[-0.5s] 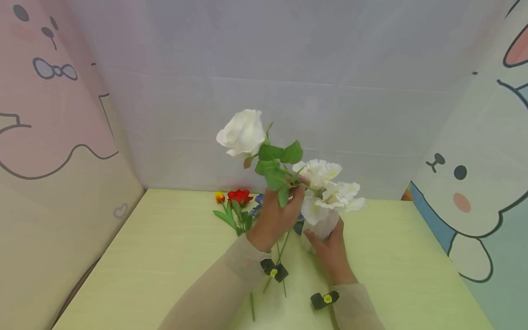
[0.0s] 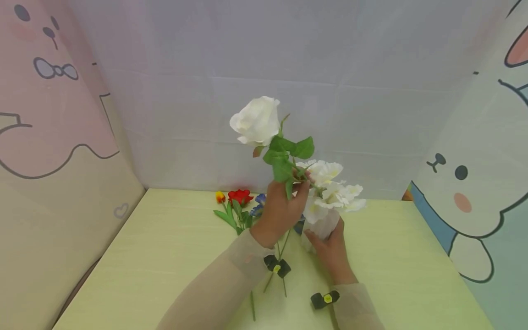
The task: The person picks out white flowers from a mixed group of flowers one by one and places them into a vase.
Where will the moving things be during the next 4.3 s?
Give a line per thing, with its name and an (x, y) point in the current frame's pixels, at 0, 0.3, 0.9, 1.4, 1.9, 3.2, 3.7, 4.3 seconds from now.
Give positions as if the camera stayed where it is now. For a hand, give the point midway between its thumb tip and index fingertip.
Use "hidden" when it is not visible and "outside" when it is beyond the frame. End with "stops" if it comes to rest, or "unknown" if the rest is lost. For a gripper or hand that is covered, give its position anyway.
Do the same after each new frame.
white rose with leafy stem: (279, 150) (286, 164) (283, 155) (299, 151) (306, 151) (316, 159) (316, 159) (321, 166)
left hand: (309, 178) (308, 183) (309, 187) (312, 188) (316, 187) (316, 179) (315, 180) (317, 187)

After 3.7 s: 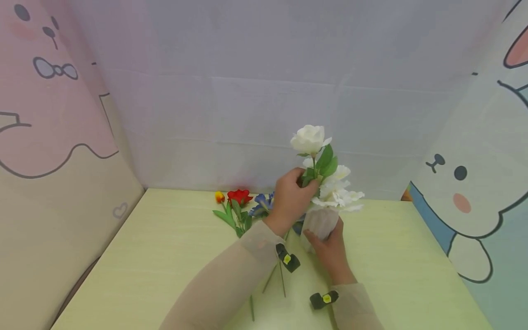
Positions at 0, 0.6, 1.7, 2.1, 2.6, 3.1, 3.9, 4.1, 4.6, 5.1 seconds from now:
left hand: (314, 180) (316, 187) (301, 190) (270, 209) (259, 227) (264, 233) (261, 238) (262, 240) (259, 248) (259, 246)

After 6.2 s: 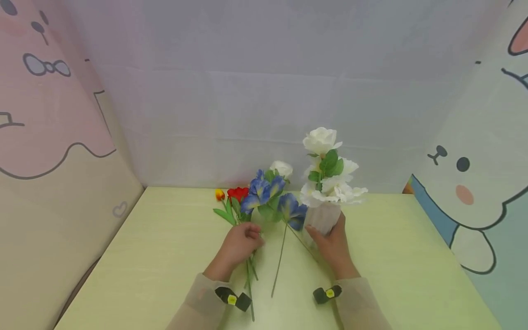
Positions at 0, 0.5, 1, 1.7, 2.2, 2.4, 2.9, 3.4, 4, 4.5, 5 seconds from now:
white rose with leafy stem: (270, 200) (265, 191) (251, 186) (244, 182) (240, 180) (238, 180) (228, 183) (214, 194) (215, 204) (210, 190) (219, 186)
blue iris with thin stem: (263, 193) (264, 216) (262, 247) stops
left hand: (261, 237) (244, 230) (239, 221) (243, 220) (249, 222) (251, 224) (253, 220) (251, 222) (259, 224) (261, 200) (267, 193)

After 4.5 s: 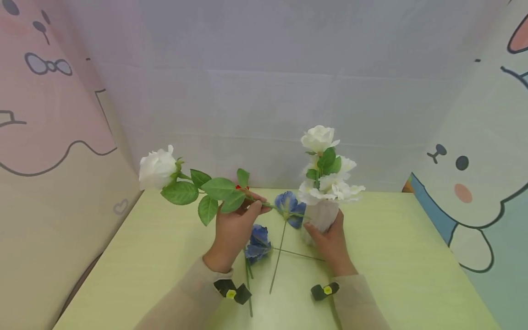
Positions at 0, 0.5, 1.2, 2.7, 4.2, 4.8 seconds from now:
white rose with leafy stem: (208, 188) (217, 184) (223, 176) (281, 141) (285, 154) (282, 155)
left hand: (259, 197) (265, 191) (270, 183) (309, 177) (305, 181) (298, 166)

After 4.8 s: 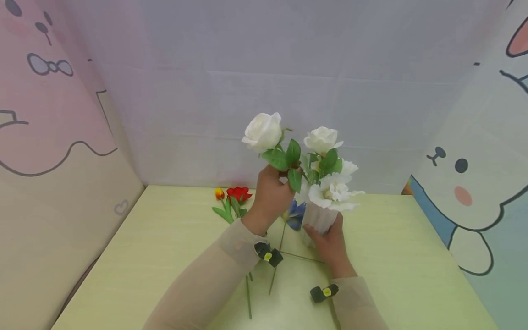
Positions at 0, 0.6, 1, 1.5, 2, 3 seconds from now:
white rose with leafy stem: (282, 156) (294, 157) (314, 156) (315, 173) stops
left hand: (298, 167) (303, 170) (312, 177) (316, 191) (314, 193) (280, 203)

